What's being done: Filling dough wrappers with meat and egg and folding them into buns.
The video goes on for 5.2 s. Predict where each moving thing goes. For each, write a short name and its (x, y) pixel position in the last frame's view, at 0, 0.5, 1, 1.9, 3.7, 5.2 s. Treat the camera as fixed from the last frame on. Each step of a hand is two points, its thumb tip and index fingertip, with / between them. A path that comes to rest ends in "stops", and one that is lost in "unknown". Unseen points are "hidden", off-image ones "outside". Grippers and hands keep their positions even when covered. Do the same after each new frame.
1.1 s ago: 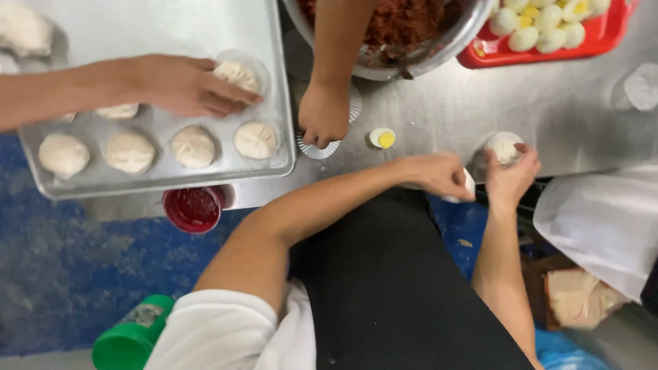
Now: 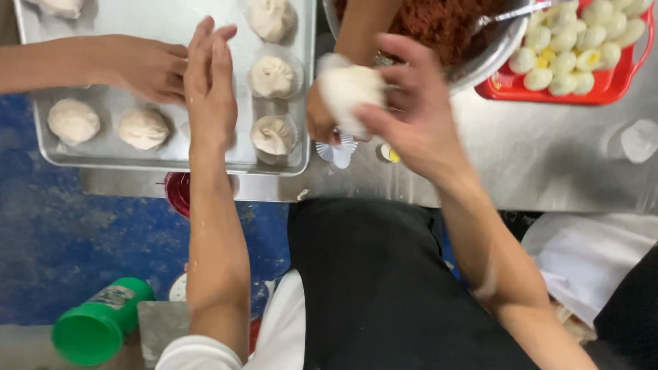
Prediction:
pleated bun on paper liner: (352, 95) (266, 46) (201, 9) stops
left hand: (218, 45)/(231, 31) (147, 134)/(151, 115) (271, 75)/(283, 56) (425, 143)/(431, 124) (553, 153)/(560, 140) (433, 93)/(480, 94)

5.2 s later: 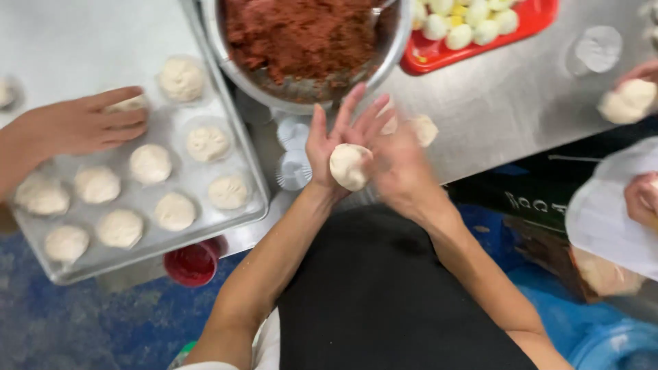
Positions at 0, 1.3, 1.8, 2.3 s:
round dough wrapper: (350, 165) (302, 167) (301, 133) (330, 96)
metal spoon: (382, 8) (391, 7) (366, 42) (347, 71)
left hand: (316, 105)/(367, 84) (291, 153)/(307, 148) (296, 128)/(302, 119) (295, 85)/(318, 77)
right hand: (374, 155)/(377, 122) outside (390, 45)/(383, 48) (373, 78)/(359, 70)

